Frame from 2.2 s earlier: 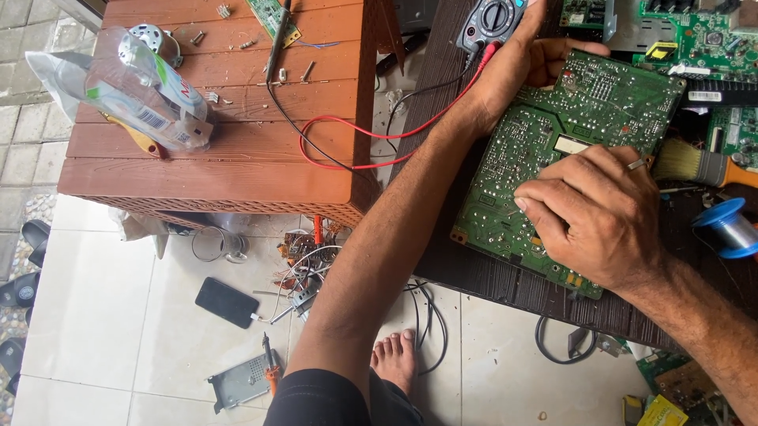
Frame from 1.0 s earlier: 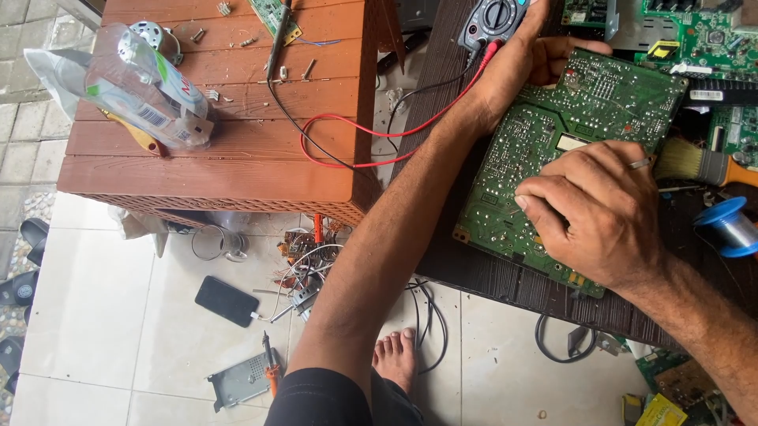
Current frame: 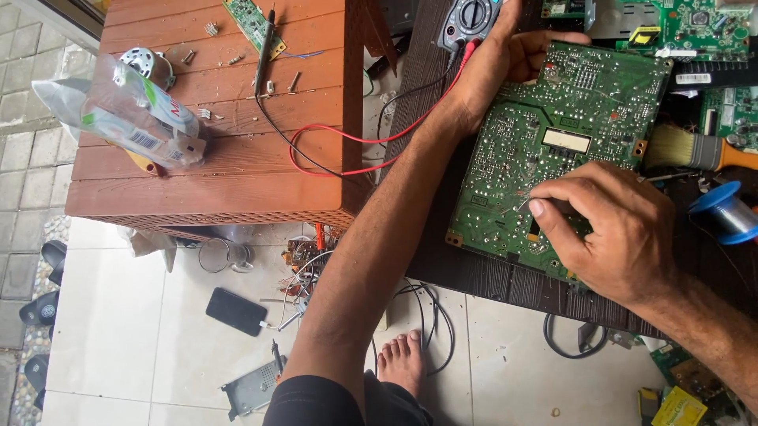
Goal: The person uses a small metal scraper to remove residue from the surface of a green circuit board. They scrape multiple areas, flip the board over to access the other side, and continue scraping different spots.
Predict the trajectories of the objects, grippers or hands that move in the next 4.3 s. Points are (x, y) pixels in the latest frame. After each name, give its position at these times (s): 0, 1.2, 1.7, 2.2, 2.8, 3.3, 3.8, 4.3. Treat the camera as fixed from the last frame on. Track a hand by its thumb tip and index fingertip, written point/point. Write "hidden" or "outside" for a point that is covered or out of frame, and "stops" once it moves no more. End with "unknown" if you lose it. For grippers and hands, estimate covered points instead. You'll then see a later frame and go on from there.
small metal scraper blade: (525, 202) (507, 215) (509, 216) (516, 217) (537, 224) (532, 223) (529, 220) (535, 213)
left hand: outside/(593, 42) (534, 6)/(595, 46) (529, 1)/(595, 44) outside/(597, 45) (535, 8)/(595, 40) (539, 13)/(594, 40) (542, 20)/(595, 39) (543, 20)/(595, 41)
right hand: (535, 197)/(537, 198) (516, 207)/(518, 199) (516, 210)/(521, 204) (526, 215)/(529, 207) (543, 215)/(553, 213) (537, 215)/(549, 217) (537, 211)/(548, 218) (537, 211)/(551, 212)

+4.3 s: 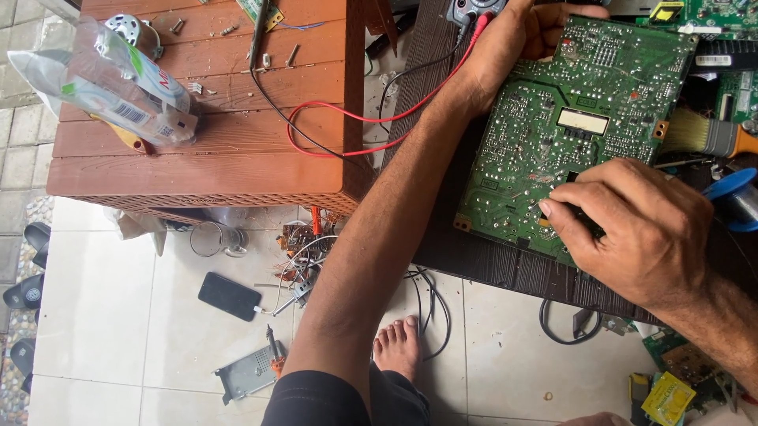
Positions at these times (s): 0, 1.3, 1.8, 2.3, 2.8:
left hand: outside/(609, 18) (558, 11)/(608, 18) (564, 13)/(609, 17) (562, 8)/(610, 18) (562, 4)/(609, 17)

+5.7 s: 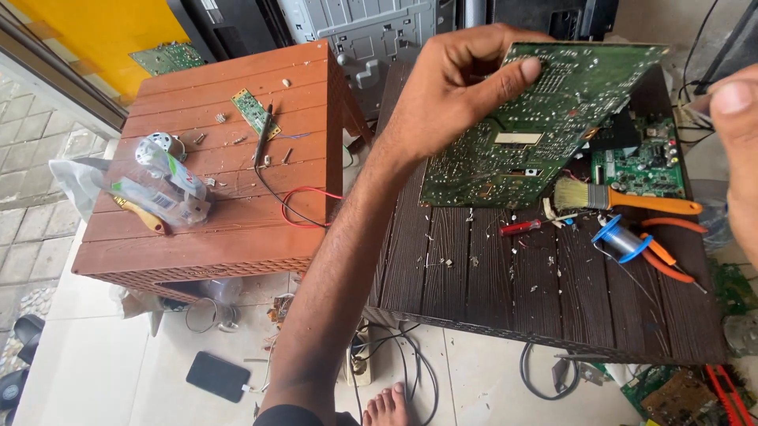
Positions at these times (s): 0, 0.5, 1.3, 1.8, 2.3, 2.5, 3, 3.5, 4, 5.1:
large green circuit board: (525, 128) (515, 122) (533, 152) (540, 154) (538, 161) (534, 160) (536, 161) (528, 144) (525, 138) (598, 90)
small metal scraper blade: hidden (604, 110) (629, 103) (639, 107) (615, 103) (660, 78) (670, 74) (679, 80) (656, 100) (664, 114)
left hand: (537, 65)/(556, 52) (529, 66)/(483, 98) (542, 38)/(498, 93) (560, 46)/(531, 98) (579, 57)/(551, 105) (576, 60)/(542, 107) (576, 62)/(547, 104) (546, 21)/(479, 76) (537, 9)/(489, 69) outside/(521, 3)

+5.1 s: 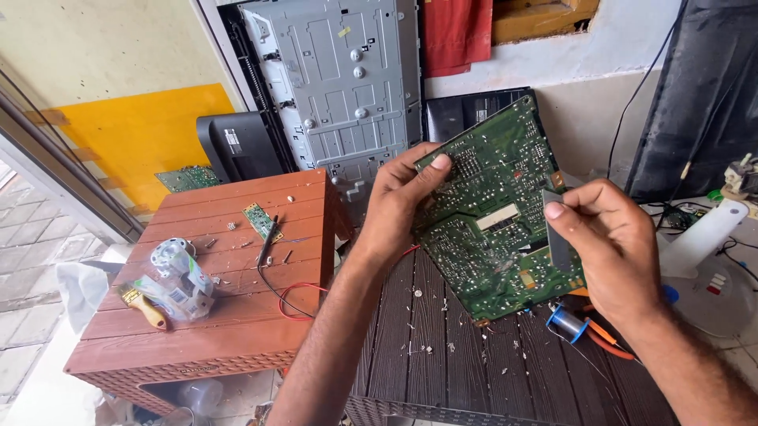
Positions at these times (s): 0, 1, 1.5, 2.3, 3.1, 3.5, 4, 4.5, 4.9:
large green circuit board: (500, 218) (534, 241) (549, 236) (532, 234) (522, 304) (500, 314) (482, 327) (482, 333) (476, 335)
small metal scraper blade: (557, 230) (536, 221) (512, 225) (513, 230) (517, 226) (497, 237) (483, 236) (480, 242) (484, 242)
left hand: (446, 159)/(449, 171) (475, 168)/(445, 209) (484, 170)/(459, 215) (476, 170)/(449, 211) (506, 202)/(467, 236) (484, 197)/(456, 247) (473, 210)/(498, 241) (475, 214)/(491, 228) (475, 218)/(489, 231)
right hand: (550, 211)/(558, 212) (538, 220)/(547, 221) (520, 225)/(521, 226) (520, 232)/(522, 232) (529, 226)/(531, 226) (507, 237)/(506, 239) (492, 236)/(492, 234) (488, 241)/(493, 245) (490, 244)/(493, 247)

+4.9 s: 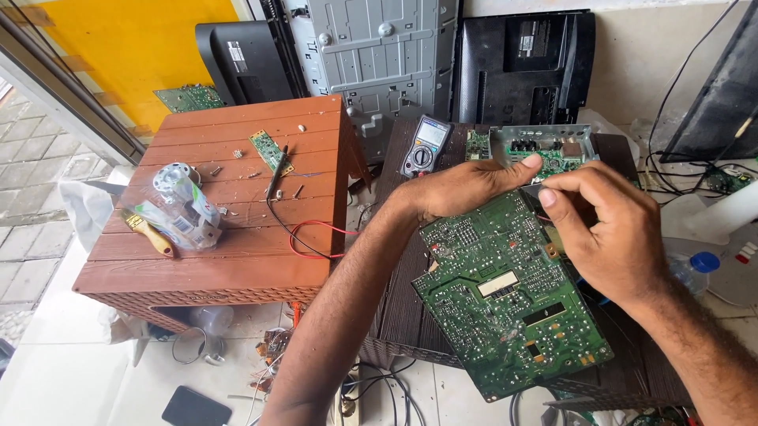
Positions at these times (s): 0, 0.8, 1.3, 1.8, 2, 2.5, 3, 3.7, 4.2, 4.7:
large green circuit board: (512, 292) (543, 172) (521, 118) (552, 154) (524, 192) (498, 184) (495, 192) stops
small metal scraper blade: (534, 191) (577, 177) (620, 177) (653, 168) (622, 187) (579, 256) (546, 287) (528, 263) stops
left hand: (537, 161)/(537, 179) (446, 90)/(463, 134) (390, 103)/(410, 107) (456, 132)/(471, 147) (492, 170)/(479, 161) (469, 175)/(442, 179) (468, 189)/(444, 216) (462, 192)/(466, 204) (465, 194)/(472, 201) (467, 194)/(474, 200)
right hand: (542, 194)/(544, 198) (588, 171)/(594, 171) (623, 156)/(628, 153) (657, 142)/(662, 142) (622, 160)/(627, 158) (591, 257)/(584, 247) (544, 277)/(539, 257) (538, 269)/(532, 253) stops

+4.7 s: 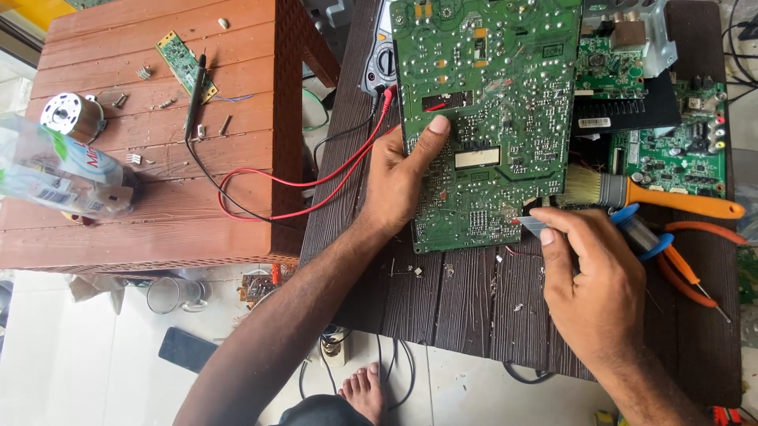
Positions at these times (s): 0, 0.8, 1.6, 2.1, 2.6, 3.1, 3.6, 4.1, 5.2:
large green circuit board: (486, 122) (483, 122) (484, 125) (483, 123) (483, 118) (486, 120) (500, 142) (504, 186) (497, 189)
small metal scraper blade: (532, 225) (527, 221) (523, 226) (502, 241) (506, 234) (511, 233) (530, 242) (612, 208) (539, 165)
left hand: (441, 122)/(455, 128) (439, 122)/(454, 121) (440, 121)/(435, 150) (437, 118)/(452, 129) (435, 118)/(413, 153) (431, 117)/(393, 156) (436, 124)/(399, 167) (464, 154)/(408, 174) (476, 160)/(422, 179)
right hand: (549, 229)/(538, 212) (547, 227)/(534, 209) (541, 230)/(526, 216) (525, 236)/(509, 224) (524, 235)/(510, 222) (523, 238)/(512, 221) (547, 246)/(536, 233) (637, 208)/(632, 194) (558, 162)/(545, 152)

